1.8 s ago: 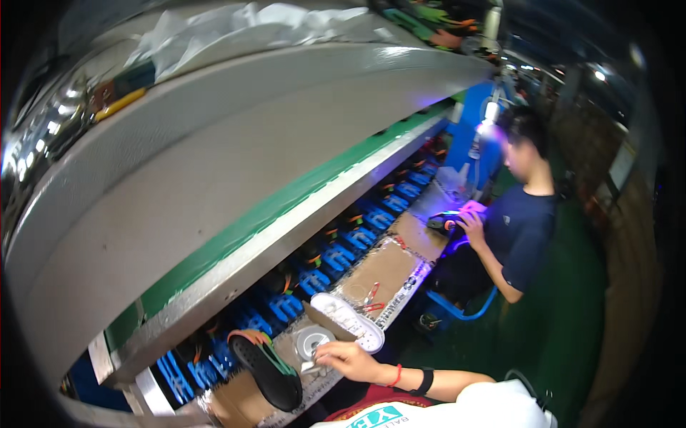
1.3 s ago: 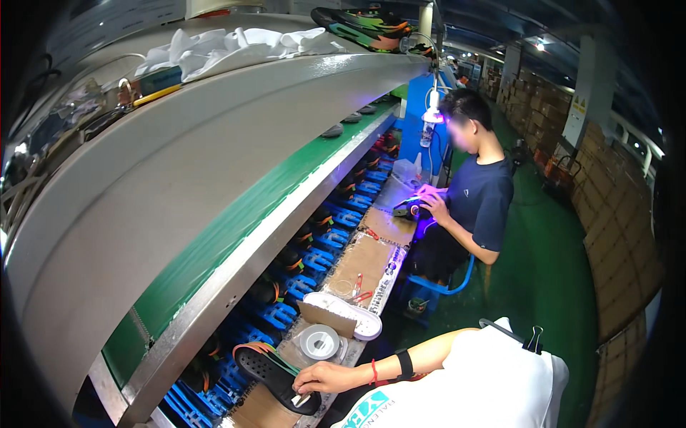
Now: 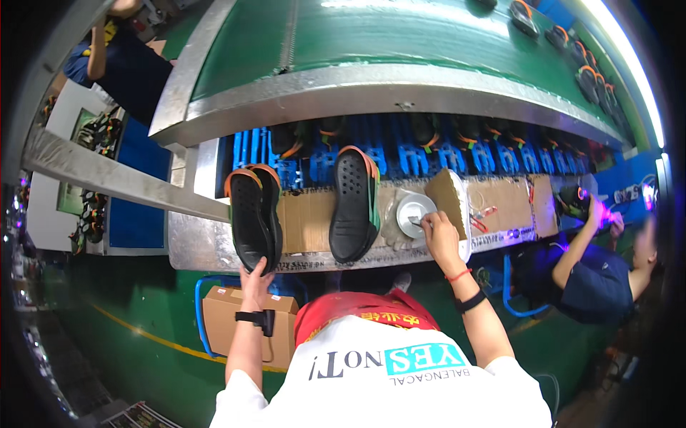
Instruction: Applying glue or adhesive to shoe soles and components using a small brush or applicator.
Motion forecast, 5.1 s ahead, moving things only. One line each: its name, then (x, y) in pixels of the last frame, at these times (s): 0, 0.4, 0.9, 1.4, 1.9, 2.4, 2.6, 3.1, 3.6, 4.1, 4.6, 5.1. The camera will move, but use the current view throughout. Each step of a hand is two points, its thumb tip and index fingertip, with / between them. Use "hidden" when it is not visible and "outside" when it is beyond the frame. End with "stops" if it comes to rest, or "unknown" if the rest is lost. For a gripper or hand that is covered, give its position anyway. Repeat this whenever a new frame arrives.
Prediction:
small metal clip applicator with white pad: (417, 221) (413, 219) (416, 225) (366, 244) (359, 235) (378, 243) (380, 238) (367, 248) (362, 268) (410, 222) (537, 252) (486, 259)
black sole with orange and green rim: (248, 219) (243, 223) (254, 222) (300, 206) (297, 206) (276, 221) (278, 237) (307, 285) (313, 283) (315, 245) (518, 159) (584, 81)
left hand: (263, 259)/(255, 254) (232, 263)/(225, 245) (223, 254)/(254, 231) (337, 289)/(288, 204) (336, 295)/(294, 205) (349, 290)/(347, 254) (355, 267)/(360, 232) (274, 235)/(315, 218) (286, 229)/(319, 211) (359, 266)/(364, 221) (532, 215)/(527, 148) (453, 184)/(450, 144)
right hand: (425, 223)/(428, 222) (413, 224)/(415, 222) (419, 225)/(420, 224) (382, 243)/(380, 235) (383, 237)/(378, 229) (400, 241)/(396, 234) (402, 234)/(399, 229) (387, 246)/(384, 241) (382, 261)/(380, 254) (431, 227)/(432, 219) (546, 259)/(545, 254) (495, 265)/(495, 260)

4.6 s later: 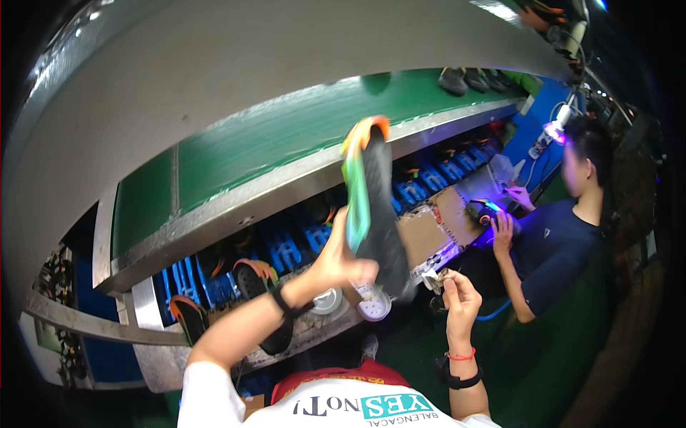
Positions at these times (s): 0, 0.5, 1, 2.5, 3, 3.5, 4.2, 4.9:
small metal clip applicator with white pad: (433, 279) (384, 310) (325, 338) (324, 294) (321, 295) (316, 308) (318, 326) (320, 327)
black sole with orange and green rim: (375, 209) (432, 82) stops
black sole with orange and green rim: (191, 319) (191, 319) (191, 319) (205, 332) (222, 327) (216, 319) (254, 301) (237, 304)
left hand: (377, 266)/(360, 204) (317, 265)/(296, 235) (189, 337)/(174, 332) (235, 379)/(229, 349) (249, 376)/(232, 342) (258, 375)/(237, 332) (306, 366)/(284, 320) (306, 368)/(285, 327)
right hand: (446, 281)/(443, 277) (396, 311)/(395, 305) (334, 336)/(331, 330) (333, 297)/(330, 292) (328, 301)/(324, 296) (322, 303)/(323, 302) (335, 322)/(332, 317) (342, 323)/(335, 320)

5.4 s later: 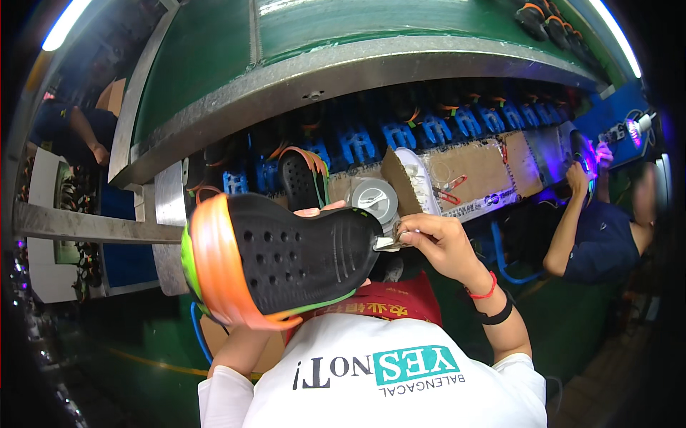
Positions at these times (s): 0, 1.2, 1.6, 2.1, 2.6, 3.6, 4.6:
small metal clip applicator with white pad: (387, 242) (387, 228) (382, 238) (446, 227) (432, 223) (411, 237) (421, 225)
black sole with orange and green rim: (284, 257) (285, 219) (287, 199) (345, 186) (342, 190) (294, 262) (298, 203)
left hand: (297, 210)/(348, 214) (349, 278)/(336, 222) (346, 289)/(322, 227) (371, 270)/(339, 205) (367, 276)/(347, 216) (288, 207)/(341, 204) (375, 268)/(373, 220)
right hand: (408, 236)/(406, 230) (409, 230)/(407, 221) (405, 243)/(402, 234) (461, 232)/(460, 226) (448, 230)/(446, 225) (433, 237)/(436, 226) (442, 229)/(444, 221)

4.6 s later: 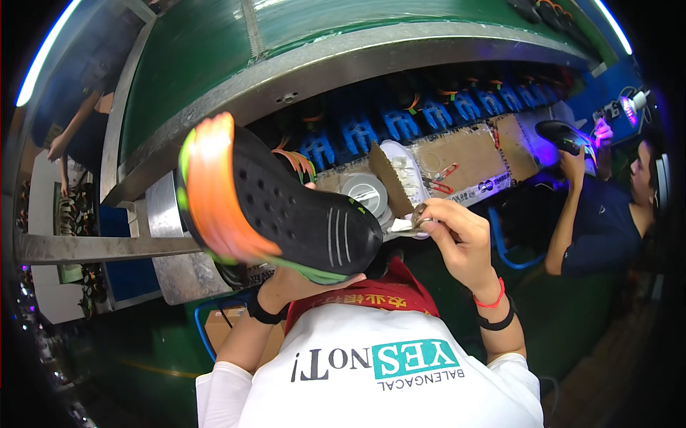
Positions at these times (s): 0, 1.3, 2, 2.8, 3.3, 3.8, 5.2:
small metal clip applicator with white pad: (405, 224) (471, 234) (458, 229) (463, 228) (471, 224) (474, 217) hidden
black sole with orange and green rim: (281, 209) outside stops
left hand: (362, 268)/(356, 221) (476, 71)/(463, 44) unknown
right hand: (427, 226)/(429, 218) (487, 238)/(489, 231) (471, 228)/(471, 223) (475, 230)/(474, 226) (484, 228)/(484, 223) (486, 221)/(485, 216) (465, 237)/(463, 229)

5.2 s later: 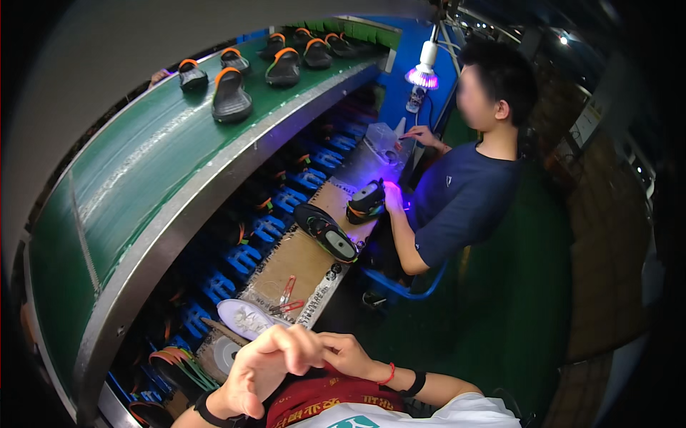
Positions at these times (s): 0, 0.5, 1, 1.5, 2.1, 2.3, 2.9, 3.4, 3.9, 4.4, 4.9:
small metal clip applicator with white pad: hidden (307, 352) (290, 370) (269, 396) (288, 383) (282, 382) (241, 374) (237, 354) (237, 357) (210, 407) (208, 411)
black sole with orange and green rim: (184, 372) (184, 372) (184, 372) (184, 372) (184, 372) (184, 372) (184, 372) (193, 398) (166, 410) outside outside
left hand: (243, 416)/(299, 372) (235, 363)/(244, 359) (202, 409)/(208, 411) (211, 411)/(209, 410) (214, 410)/(213, 413) (217, 408)/(215, 411) (215, 413)/(203, 412) (218, 422)/(217, 411) outside/(199, 407) outside/(205, 421) (160, 427)/(162, 409)
right hand: (314, 350)/(310, 343) (318, 346)/(312, 343) (299, 365)/(296, 363) (277, 394)/(274, 390) (298, 380)/(294, 377) (294, 378)/(291, 375) (250, 378)/(245, 375) (245, 356)/(243, 353) (242, 358)/(242, 355) (220, 402)/(213, 400) (214, 402)/(208, 399)

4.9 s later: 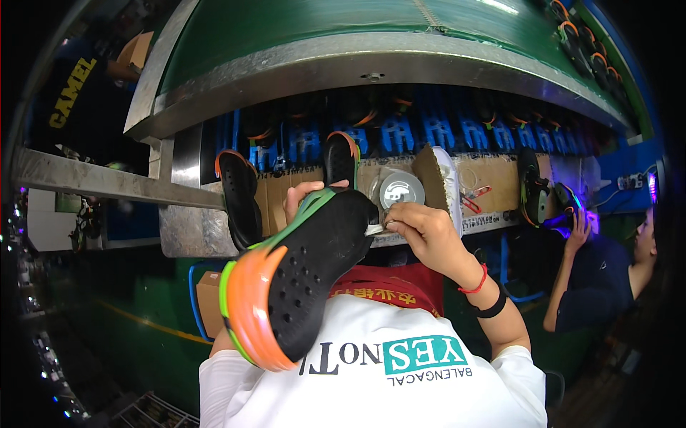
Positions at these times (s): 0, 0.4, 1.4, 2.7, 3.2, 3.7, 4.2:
small metal clip applicator with white pad: (376, 228) (372, 238) (383, 206) (519, 229) (525, 255) (519, 257) (517, 250)
black sole with orange and green rim: (300, 273) (313, 274) (344, 175) (510, 169) (580, 147) hidden hidden
left hand: (283, 200)/(316, 184) (291, 201)/(314, 183) (360, 271)/(321, 170) (470, 243)/(469, 166) (556, 159)/(559, 171) (545, 39)/(530, 34) (590, 97)/(568, 53)
right hand: (397, 225)/(395, 218) (392, 232)/(389, 226) (404, 207)/(404, 197) (528, 235)/(526, 228) (532, 261)/(531, 255) (526, 264)/(526, 257) (524, 256)/(522, 251)

